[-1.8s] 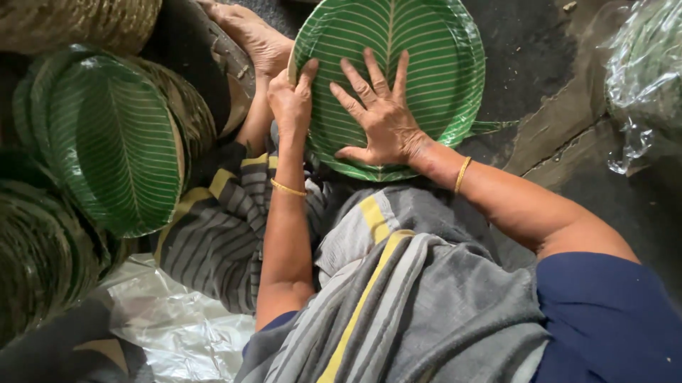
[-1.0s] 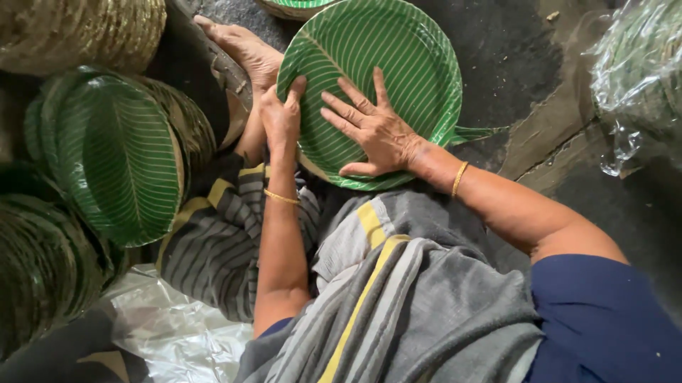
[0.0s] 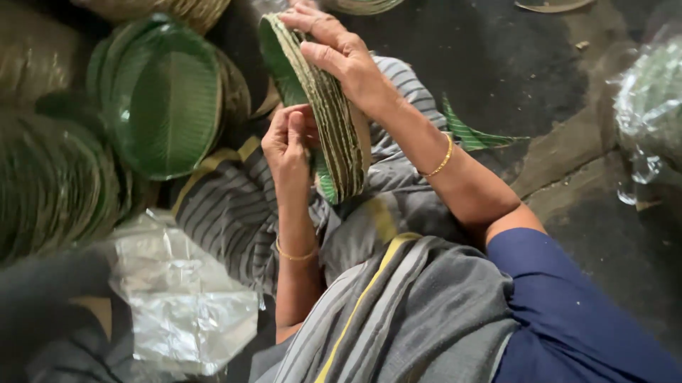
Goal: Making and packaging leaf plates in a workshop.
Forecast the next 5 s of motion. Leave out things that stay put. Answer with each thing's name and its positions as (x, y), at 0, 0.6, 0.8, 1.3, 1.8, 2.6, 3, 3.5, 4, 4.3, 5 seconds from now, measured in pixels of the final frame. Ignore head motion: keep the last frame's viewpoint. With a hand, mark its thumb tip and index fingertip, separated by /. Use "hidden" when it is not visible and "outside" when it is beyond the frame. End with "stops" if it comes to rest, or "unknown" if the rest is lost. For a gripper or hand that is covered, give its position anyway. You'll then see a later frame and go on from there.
stack of green leaf plates: (318, 106) (311, 104) (310, 104) (306, 107) (304, 111) (296, 110) (306, 114) (309, 115) (309, 118) (307, 116) (303, 115)
left hand: (298, 114)/(303, 111) (293, 137)/(297, 131) (292, 139)/(298, 136) (327, 145)/(308, 130) (314, 148)/(302, 128) (315, 148)/(308, 136) (320, 154)/(305, 125) (309, 155)/(284, 124) (310, 154)/(295, 151) (319, 156)/(302, 141) (296, 164)/(297, 142)
right hand: (310, 51)/(286, 21) (293, 56)/(276, 26) (292, 63)/(276, 30) (322, 33)/(275, 34) (351, 28)/(276, 31) (349, 40)/(282, 41) (324, 95)/(287, 52) (330, 93)/(292, 61) stops

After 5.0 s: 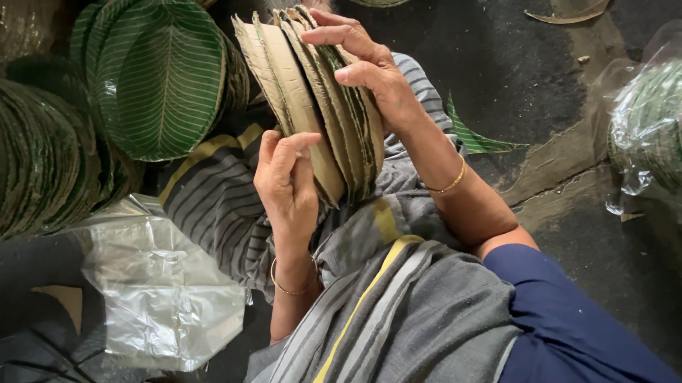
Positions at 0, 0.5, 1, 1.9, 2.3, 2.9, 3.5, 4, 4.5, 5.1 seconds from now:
stack of green leaf plates: (314, 104) (305, 104) (308, 101) (293, 106) (304, 102) (296, 100) (397, 64) (416, 63) (395, 48) (385, 62)
green leaf plate: hidden hidden hidden hidden hidden hidden (137, 46) outside stops
left hand: (303, 155)/(306, 132) (305, 159)/(292, 115) (337, 145)/(324, 133) (278, 139)/(277, 135) (313, 137)/(310, 133) (284, 135)/(286, 133) (167, 121)/(168, 108) (356, 95)/(351, 84) (414, 121)/(412, 97) (406, 134)/(412, 119)
right hand: (346, 79)/(309, 42) (344, 58)/(307, 33) (402, 42)/(315, 18) (334, 119)/(310, 31) (323, 138)/(306, 35) (350, 115)/(322, 20) (480, 42)/(484, 32) (481, 41)/(482, 1) (437, 29)/outside (440, 36)/(421, 12)

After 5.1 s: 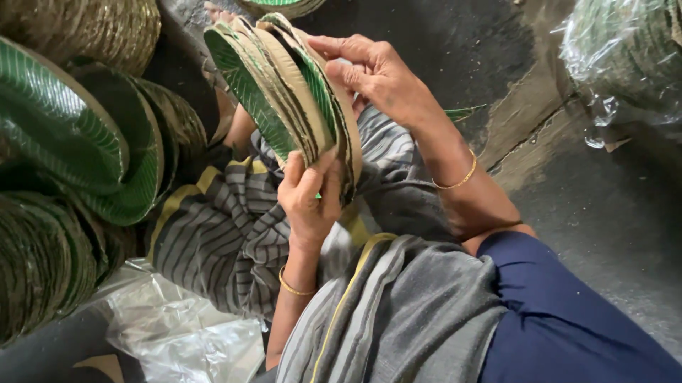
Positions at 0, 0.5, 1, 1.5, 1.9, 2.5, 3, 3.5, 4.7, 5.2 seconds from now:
stack of green leaf plates: (288, 104) (338, 71) (337, 81) (345, 75) (337, 74) (341, 73) (337, 74) (329, 80) (319, 88) (342, 83)
left hand: (337, 166)/(335, 151) (259, 78)/(235, 52) (283, 87)/(276, 64) (274, 93)/(284, 80) (238, 89)/(263, 89) (246, 75)/(271, 73) (260, 63)/(271, 71) (206, 69)/(260, 80) (267, 33)/(264, 49) (278, 104)/(278, 103)
right hand: (331, 64)/(311, 41) (404, 47)/(399, 28) unknown

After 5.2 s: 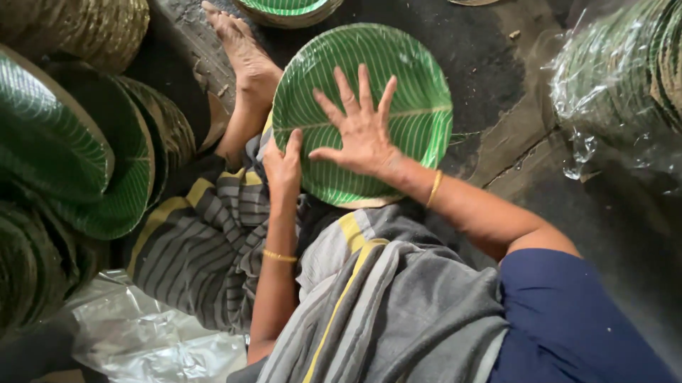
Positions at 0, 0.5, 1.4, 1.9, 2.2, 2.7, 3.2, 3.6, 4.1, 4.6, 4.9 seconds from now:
stack of green leaf plates: (362, 115) (359, 100) (364, 121) (311, 147) stops
clear plastic bag: hidden hidden hidden hidden hidden hidden hidden (164, 306) (174, 307) (183, 304) (194, 284)
left hand: (293, 128)/(291, 127) (298, 81)/(293, 85) (165, 275)/(163, 278) (197, 283)/(184, 289) (191, 283)/(181, 289) (185, 277)/(175, 283) (173, 279)/(171, 285) (173, 285)/(168, 287) (196, 310)/(185, 303) (243, 323)/(246, 311) (242, 308)/(241, 297)
right hand: (313, 157)/(311, 96) (329, 159)/(314, 90) (329, 152)/(340, 93) (266, 270)/(258, 208) outside outside outside outside (176, 245)/(172, 272) (205, 251)/(198, 237) (225, 232)/(222, 225)

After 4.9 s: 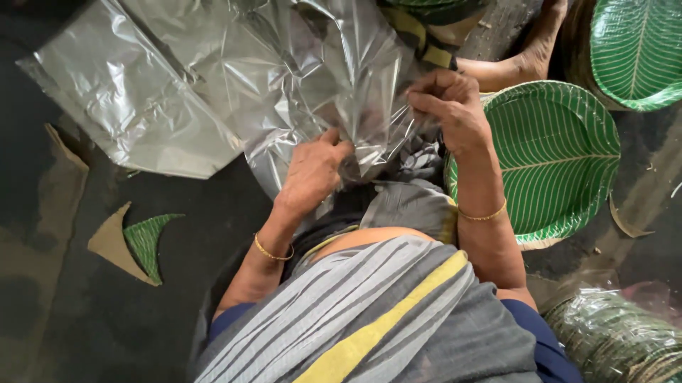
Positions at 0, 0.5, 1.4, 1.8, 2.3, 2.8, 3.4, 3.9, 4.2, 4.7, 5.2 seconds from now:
clear plastic bag: (330, 101) (304, 107) (315, 96) (329, 91) (315, 78) (314, 77) (329, 86) (373, 78) (372, 82) (446, 76) (555, 100)
clear plastic bag: (136, 90) (136, 90) (124, 102) (120, 115) (225, 115) stops
left hand: (339, 163)/(346, 154) (332, 93)/(331, 97) (140, 94)/(134, 88) (178, 98)/(153, 79) (363, 105)/(358, 95) (361, 103)/(355, 88) (371, 78)/(368, 83) (432, 92)/(430, 71) (436, 91)/(432, 77) (436, 2)/(440, 22) (561, 22)/outside
right hand: (412, 99)/(412, 91) (386, 94)/(370, 98) (381, 72)/(388, 80) (399, 65)/(399, 68) (367, 83)/(364, 88) (366, 75)/(363, 86) (373, 92)/(380, 91) (454, 70)/(444, 76) (439, 86)/(439, 90) (489, 97)/(493, 105) (614, 85)/outside

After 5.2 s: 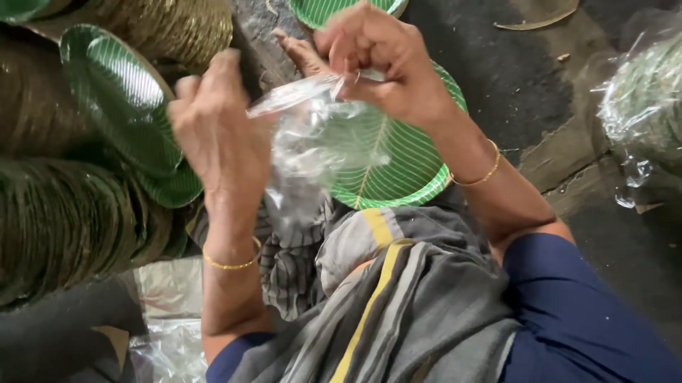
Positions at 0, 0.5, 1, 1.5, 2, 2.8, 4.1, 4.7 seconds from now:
stack of green leaf plates: (389, 136) (389, 136) (389, 136) (389, 136) (389, 136) (415, 80) outside outside
clear plastic bag: (318, 138) (317, 63) (312, 15) (332, 31) (342, 53) (423, 91) outside outside
green leaf plate: (341, 11) (341, 11) (341, 11) (341, 11) (341, 11) (341, 11) (341, 11) outside
left hand: (265, 98)/(230, 48) (248, 120)/(246, 89) (241, 46)/(231, 50) (301, 114)/(299, 107) (309, 100)/(297, 106) (334, 109)/(323, 119) (354, 73)/(348, 66) (355, 12)/(350, 11)
right hand: (335, 88)/(318, 25) (420, 26)/(413, 17) (419, 9)/(429, 19) (427, 63)/(422, 47) (436, 54)/(406, 25) (555, 79)/(559, 76) outside (463, 157)/(459, 143)

